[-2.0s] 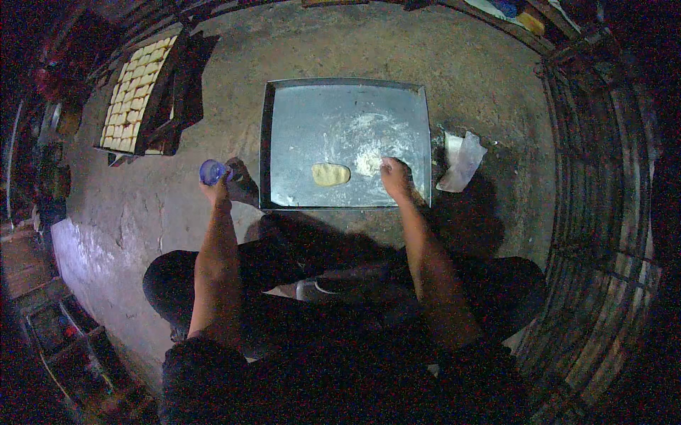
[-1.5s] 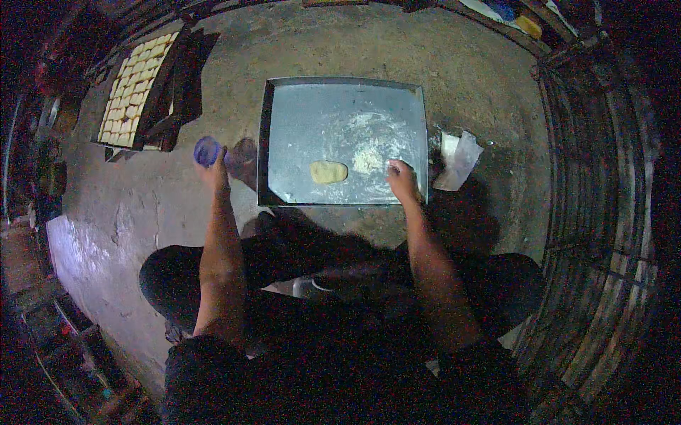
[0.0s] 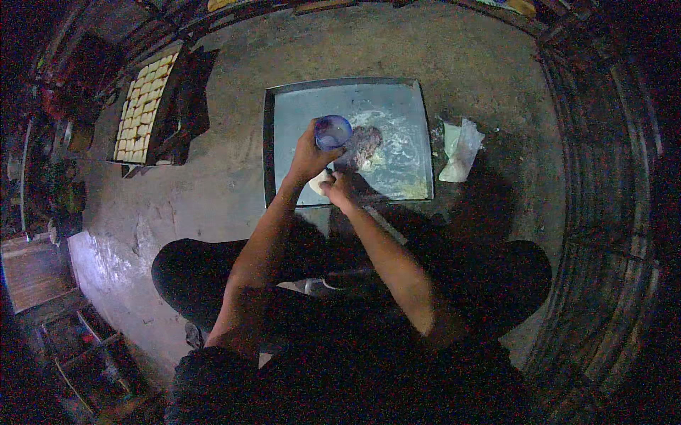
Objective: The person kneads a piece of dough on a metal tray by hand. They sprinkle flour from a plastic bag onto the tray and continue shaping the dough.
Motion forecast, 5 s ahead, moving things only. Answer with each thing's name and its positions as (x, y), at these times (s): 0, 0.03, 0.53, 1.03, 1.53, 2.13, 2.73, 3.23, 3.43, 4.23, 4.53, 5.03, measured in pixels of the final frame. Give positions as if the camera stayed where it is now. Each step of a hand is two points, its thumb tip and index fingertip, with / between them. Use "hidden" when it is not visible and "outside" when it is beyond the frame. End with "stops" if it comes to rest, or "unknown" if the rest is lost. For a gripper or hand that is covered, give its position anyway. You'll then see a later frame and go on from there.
blue plastic cup: (333, 133) (335, 131) (349, 139) (355, 145) (356, 149) (354, 147) (311, 135) (306, 142) stops
pale lump of dough: (320, 183) (321, 182) (304, 185) stops
left hand: (345, 148)/(332, 122) (345, 148)/(332, 122) (352, 157)/(344, 125) (351, 163)/(350, 129) (353, 165)/(354, 134) (351, 164)/(350, 132) (327, 145)/(308, 126) (319, 152)/(300, 135) (319, 152)/(300, 136) (325, 164)/(311, 153) (335, 171)/(328, 166) (342, 185)/(335, 166)
right hand: (318, 181)/(328, 174) (319, 184)/(325, 177) (331, 186)/(331, 182) (432, 158)/(429, 153) (437, 164)/(434, 158) (435, 165)/(431, 161) (419, 165)/(420, 161) (366, 166)/(365, 150) (373, 167)/(365, 161) (394, 152)/(406, 138) (396, 160)/(399, 146) (397, 166)/(405, 154)

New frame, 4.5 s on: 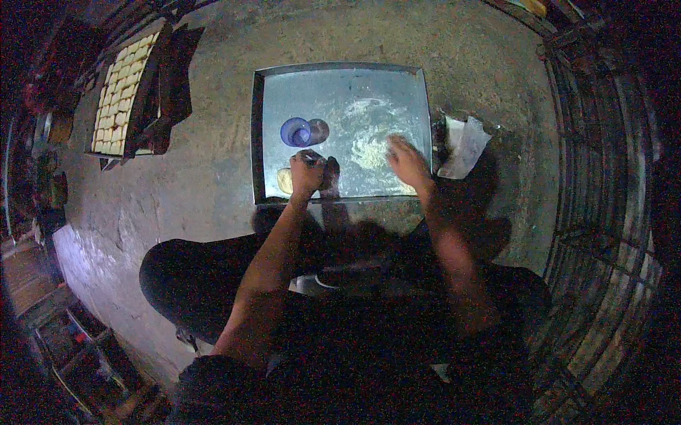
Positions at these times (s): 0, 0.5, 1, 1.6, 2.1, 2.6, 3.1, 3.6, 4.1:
left hand: (322, 164)/(314, 158) (329, 178)/(321, 158) (333, 178)/(323, 156) (330, 178)/(322, 156) (328, 176)/(324, 160) (326, 179)/(327, 159) (323, 179)/(324, 161) (319, 176)/(318, 158) (326, 176)/(325, 157)
right hand: (388, 153)/(391, 137) (389, 159)/(397, 147) (389, 159)/(401, 149) (384, 185)/(385, 182) (380, 152)/(390, 133) (356, 174)/(353, 155) (348, 179)/(346, 160) (351, 164)/(363, 146) (366, 157)/(369, 138)

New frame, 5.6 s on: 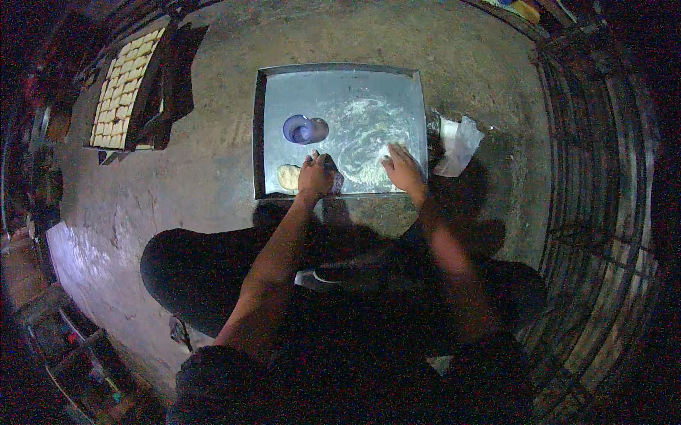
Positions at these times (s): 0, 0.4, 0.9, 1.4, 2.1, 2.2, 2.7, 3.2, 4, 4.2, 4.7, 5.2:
right hand: (379, 161)/(387, 146) (353, 182)/(352, 162) (347, 176)/(360, 165) (383, 157)/(401, 146) (383, 152)/(396, 135) (371, 150)/(383, 133) (371, 148)/(374, 132) (348, 176)/(343, 162) (377, 174)/(381, 167) (364, 185)/(365, 180) (376, 171)/(375, 167) (360, 161)/(359, 156)

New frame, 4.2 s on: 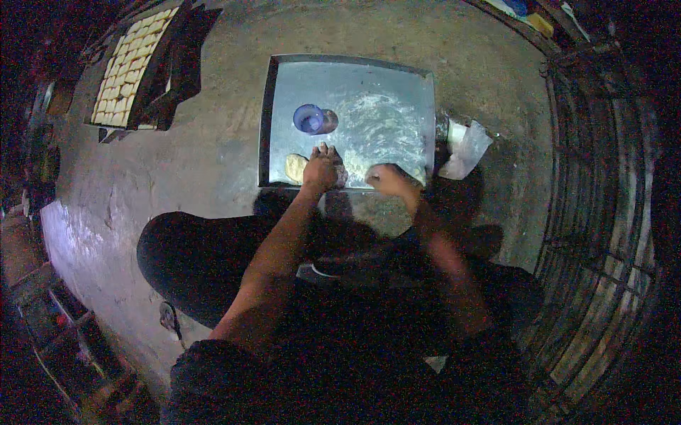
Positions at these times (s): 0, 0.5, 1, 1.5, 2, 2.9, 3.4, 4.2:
left hand: (331, 169)/(331, 148) (330, 167)/(333, 158) (331, 167)/(332, 162) (337, 167)/(334, 161) (331, 168)/(331, 161) (332, 167)/(333, 159) (332, 169)/(332, 161) (296, 167)/(277, 149)
right hand: (370, 180)/(371, 175) (383, 166)/(382, 162) (368, 155)/(368, 150) (367, 150)/(365, 144) (368, 148)/(373, 142) (376, 161)/(379, 153) (373, 155)/(372, 151) (371, 162)/(369, 146)

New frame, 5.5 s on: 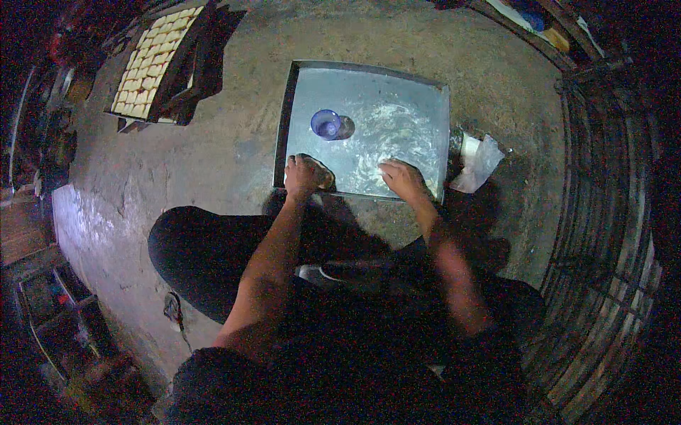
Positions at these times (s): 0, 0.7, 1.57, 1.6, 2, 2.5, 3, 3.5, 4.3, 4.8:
pale lump of dough: (318, 174) (316, 176) (320, 173) (320, 173) (325, 173) (353, 158) (369, 156) (367, 160) (341, 164) (333, 166)
left hand: (316, 174)/(299, 158) (319, 173)/(301, 162) (321, 176)/(302, 164) (323, 176)/(304, 163) (327, 171)/(312, 165) (338, 140)/(355, 140) (361, 143)/(368, 148) (352, 133)/(361, 149) (337, 158)/(342, 161) (346, 159)/(335, 150)
right hand: (385, 174)/(382, 166) (393, 179)/(392, 166) (397, 186)/(394, 177) (399, 185)/(396, 178) (396, 162)/(397, 155) (357, 156)/(357, 146) (371, 155)/(386, 138) (402, 142)/(399, 150) (387, 165)/(387, 164) (384, 157)/(385, 156)

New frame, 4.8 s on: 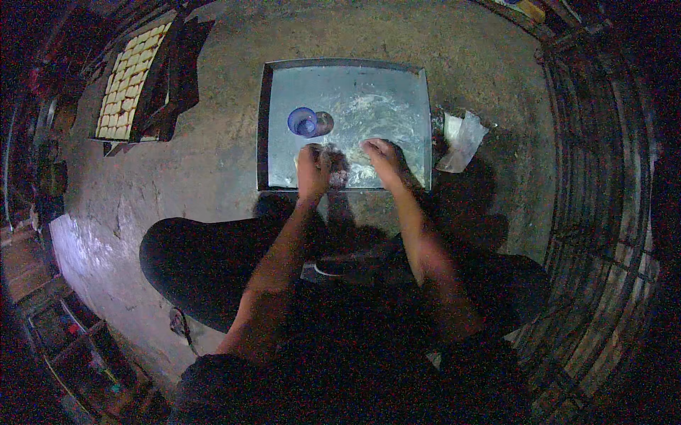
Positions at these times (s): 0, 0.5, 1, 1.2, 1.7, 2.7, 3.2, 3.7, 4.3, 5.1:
left hand: (326, 154)/(314, 146) (364, 143)/(366, 159) (355, 134)/(349, 146) (370, 151)/(369, 154) (368, 149)/(361, 141) (335, 151)/(331, 158) (340, 168)/(335, 171) (350, 174)/(344, 173) (340, 170)/(335, 175) (336, 170)/(331, 172)
right hand: (364, 147)/(366, 146) (384, 141)/(387, 139) (376, 134)/(368, 131) (356, 146)/(374, 139) (366, 147)/(373, 139) (359, 154)/(365, 151) (338, 137)/(336, 125) (365, 167)/(359, 154) (370, 173)/(366, 153) (365, 160)/(360, 152)

